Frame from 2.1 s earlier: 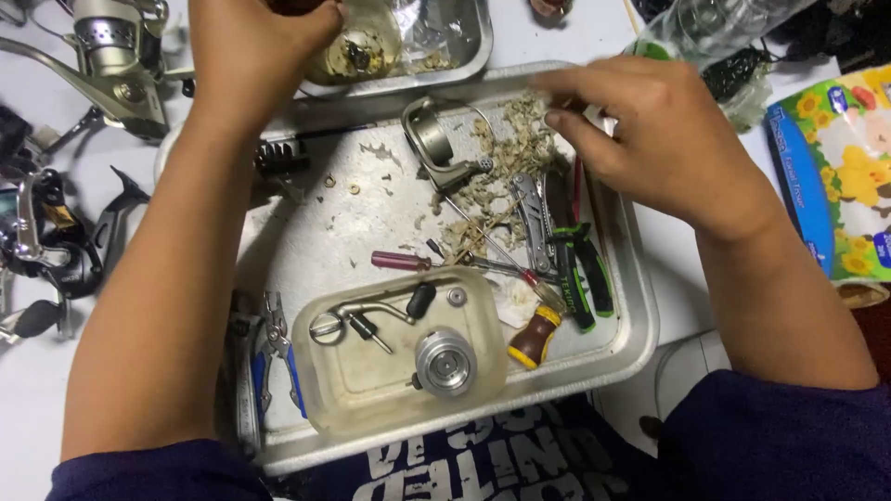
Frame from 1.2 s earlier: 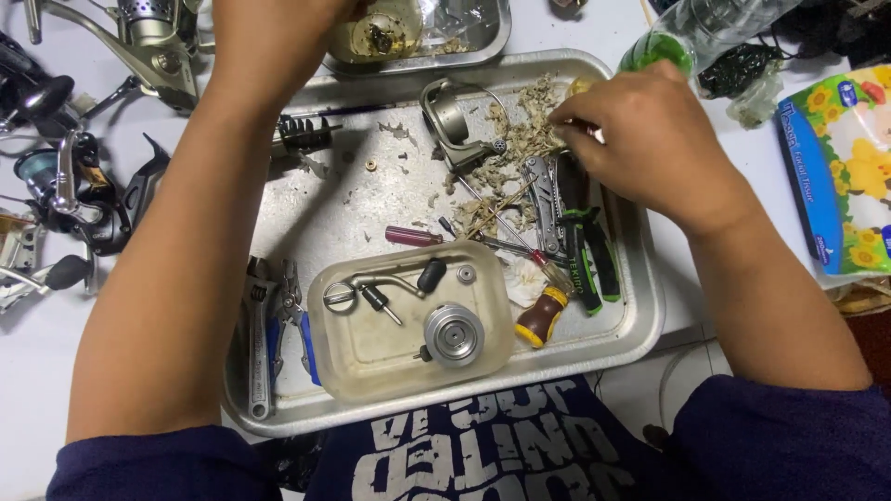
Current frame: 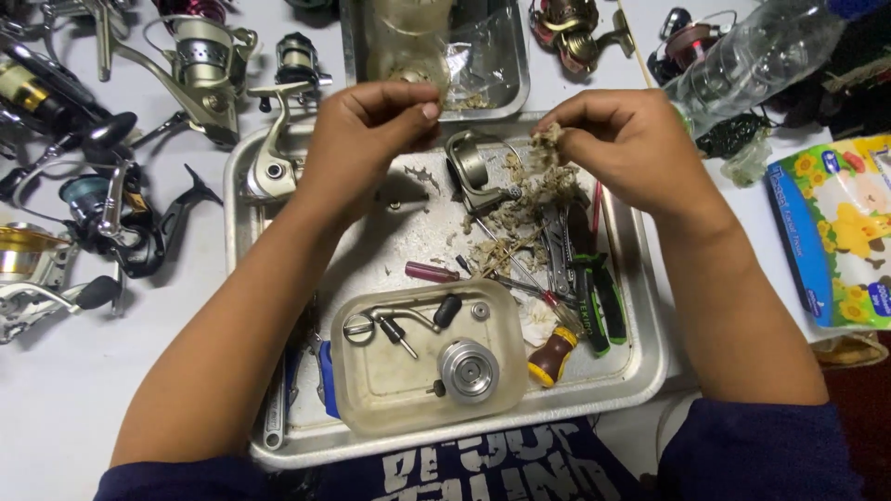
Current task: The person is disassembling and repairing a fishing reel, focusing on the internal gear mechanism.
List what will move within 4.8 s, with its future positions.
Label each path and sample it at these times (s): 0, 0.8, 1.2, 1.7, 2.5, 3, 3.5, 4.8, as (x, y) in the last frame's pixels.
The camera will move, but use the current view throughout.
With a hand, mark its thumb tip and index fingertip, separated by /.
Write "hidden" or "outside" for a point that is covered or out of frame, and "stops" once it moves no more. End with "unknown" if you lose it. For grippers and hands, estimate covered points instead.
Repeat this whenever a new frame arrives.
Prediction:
crumpled dirty tissue scrap: (547, 141) (464, 133) (466, 143) (466, 148) (464, 148) (465, 149) (476, 152) (535, 141)
left hand: (437, 118)/(440, 100) (454, 138)/(450, 99) (453, 144)/(459, 106) (454, 136)/(457, 109) (446, 144)/(456, 98) (460, 133)/(471, 118) (470, 135)/(473, 131) (458, 153)/(451, 107)
right hand: (561, 135)/(536, 129) (467, 131)/(464, 114) (472, 139)/(466, 133) (464, 143)/(469, 126) (467, 147)/(461, 137) (463, 135)/(468, 126) (472, 124)/(476, 118) (512, 132)/(494, 122)

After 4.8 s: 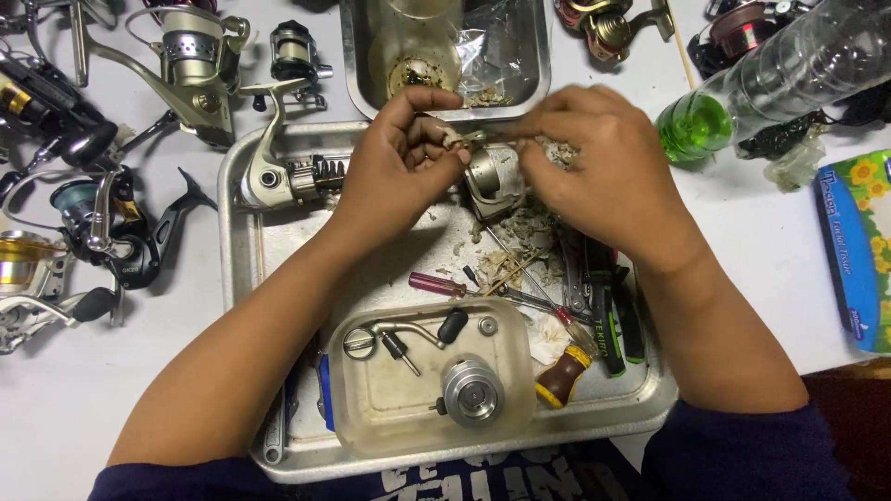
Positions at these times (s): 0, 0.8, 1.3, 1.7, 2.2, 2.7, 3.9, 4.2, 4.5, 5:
tiny metal reel part: (465, 143) (514, 140) (551, 137) hidden hidden hidden (455, 148) (456, 155) (456, 159) (459, 165)
left hand: (467, 162)/(460, 109) (569, 149)/(553, 139) (543, 151)/(552, 137) (497, 159)/(496, 164) (446, 135)/(449, 119) (454, 152)/(457, 140) (450, 153)/(450, 134) (450, 154)/(447, 144) (452, 160)/(453, 149) (454, 173)/(430, 133)
right hand: (529, 140)/(509, 127) (644, 136)/(621, 115) (550, 139)/(557, 117) (540, 156)/(536, 126) (604, 201)/(605, 192) (609, 196)/(609, 187) (466, 156)/(459, 121) (458, 150)/(460, 133) (463, 148)/(461, 134) (468, 162)/(470, 156)

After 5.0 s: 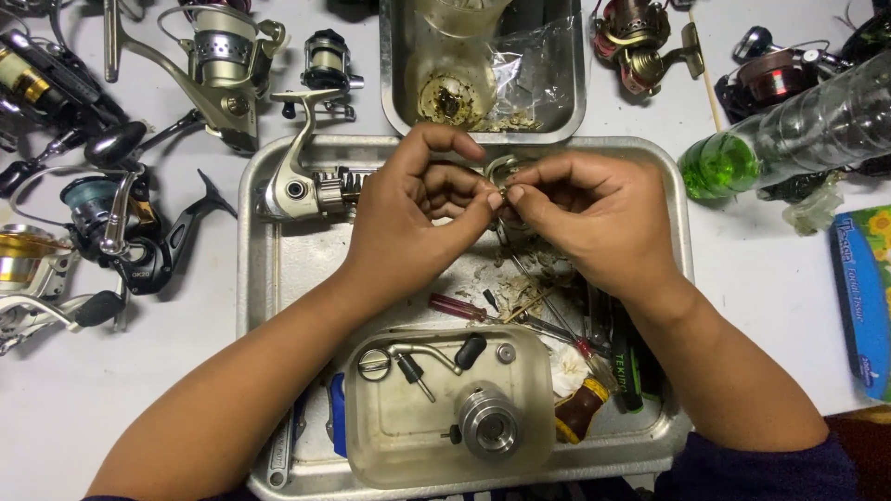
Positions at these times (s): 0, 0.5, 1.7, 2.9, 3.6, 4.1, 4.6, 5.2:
grey-green sandpaper strip: hidden hidden hidden hidden (516, 166) (522, 169) (522, 181) (499, 159)
tiny metal reel part: (503, 195) (503, 201) (486, 188) (503, 194) (495, 176) (503, 189) (511, 201) (498, 185)
left hand: (498, 204)/(478, 161) (495, 207)/(476, 165) (484, 184)/(458, 143) (497, 203)/(494, 140) (489, 178)/(500, 158) (490, 175)/(500, 164) (504, 199)/(508, 192) (480, 179)/(485, 181)
right hand: (510, 192)/(512, 186) (511, 201)/(510, 186) (515, 192)/(513, 179) (516, 187)/(507, 174) (495, 183)/(497, 175) (517, 180)/(520, 170) (519, 198)/(519, 191) (508, 182)/(502, 186)

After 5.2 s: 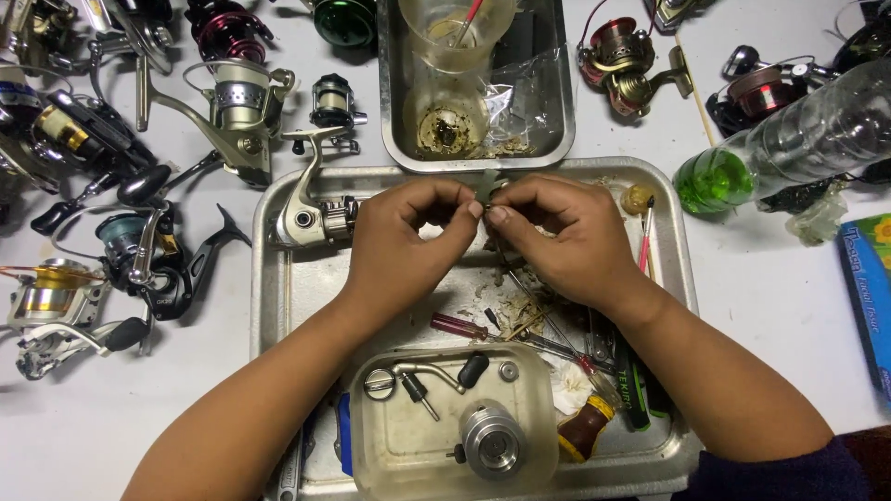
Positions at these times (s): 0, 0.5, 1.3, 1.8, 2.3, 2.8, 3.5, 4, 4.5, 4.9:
grey-green sandpaper strip: (486, 185) (491, 188) (489, 187) (490, 180) (485, 185) (485, 191) (478, 188) (468, 174) (480, 177) (485, 180)
right hand: (496, 205)/(491, 210) (496, 207)/(493, 222) (502, 204)/(492, 216) (508, 199)/(496, 211) (500, 205)/(491, 215) (493, 215)/(482, 223) (483, 209)/(472, 220) (491, 206)/(482, 210) (493, 202)/(484, 205) (488, 220)/(484, 217)

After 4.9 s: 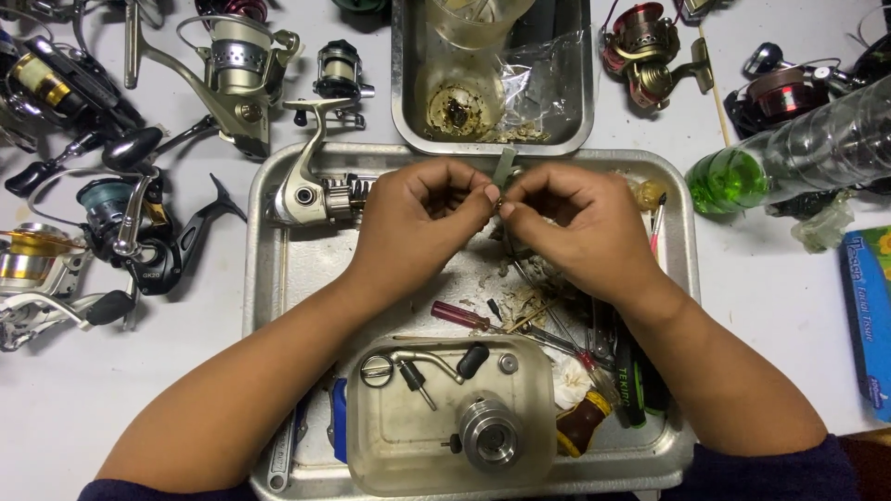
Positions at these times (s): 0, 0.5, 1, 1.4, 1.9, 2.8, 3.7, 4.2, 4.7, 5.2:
grey-green sandpaper strip: (504, 167) (503, 167) (500, 169) (506, 182) (509, 177) (516, 179) (513, 183) (513, 185) stops
left hand: (489, 190)/(494, 191) (486, 194)/(494, 192) (486, 194)/(491, 195) (496, 209)/(499, 214) (493, 202)/(494, 206) (502, 207)/(497, 207) stops
right hand: (503, 209)/(500, 205) (508, 189)/(507, 197) (512, 192)/(507, 199) (515, 190)/(517, 201) (517, 189)/(517, 195) (510, 206)/(514, 221) (509, 209)/(511, 218) (518, 202)/(520, 216) (508, 211)/(512, 226) (519, 204)/(519, 221)

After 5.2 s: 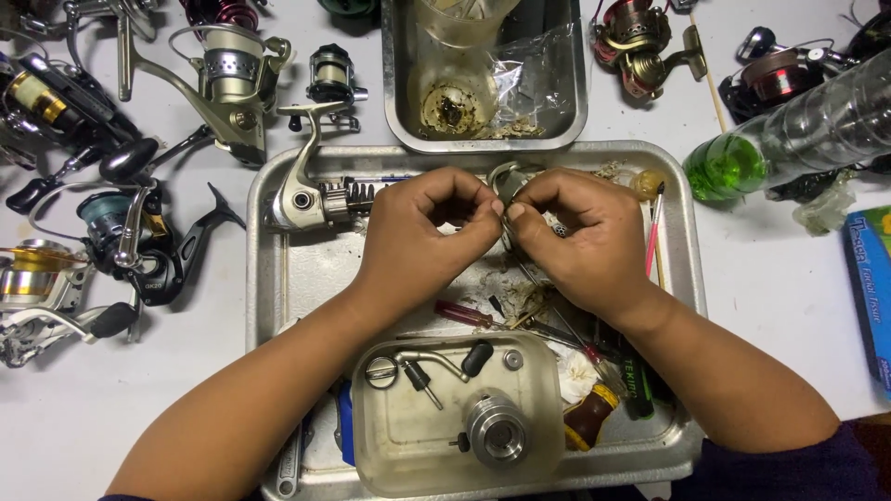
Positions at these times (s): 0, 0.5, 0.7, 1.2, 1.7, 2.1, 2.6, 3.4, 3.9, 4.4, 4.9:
grey-green sandpaper strip: (511, 186) (503, 173) (500, 173) (507, 184) (506, 181) (506, 178) (503, 179) (509, 134) (503, 174) stops
tiny metal reel part: (504, 203) (502, 201) (505, 202) (502, 213) (503, 209) (503, 209) (500, 209) (520, 193) (501, 200) stops
left hand: (493, 207)/(492, 209) (489, 194)/(493, 198) (487, 197)/(491, 201) (493, 204)/(491, 207) (494, 204)/(493, 205) (495, 203)/(495, 201) (492, 206)/(493, 204) (490, 164)/(495, 157) (490, 196)/(492, 195) (487, 206)/(483, 203) (489, 211)/(482, 207)
right hand: (516, 200)/(517, 217) (516, 195)/(509, 212) (520, 187)/(513, 190) (508, 208)/(505, 218) (509, 205)/(507, 216) (509, 203)/(505, 212) (505, 207)/(506, 219) (527, 191)/(520, 197) (511, 196)/(506, 201) (492, 205)/(497, 213) (506, 200)/(510, 217)

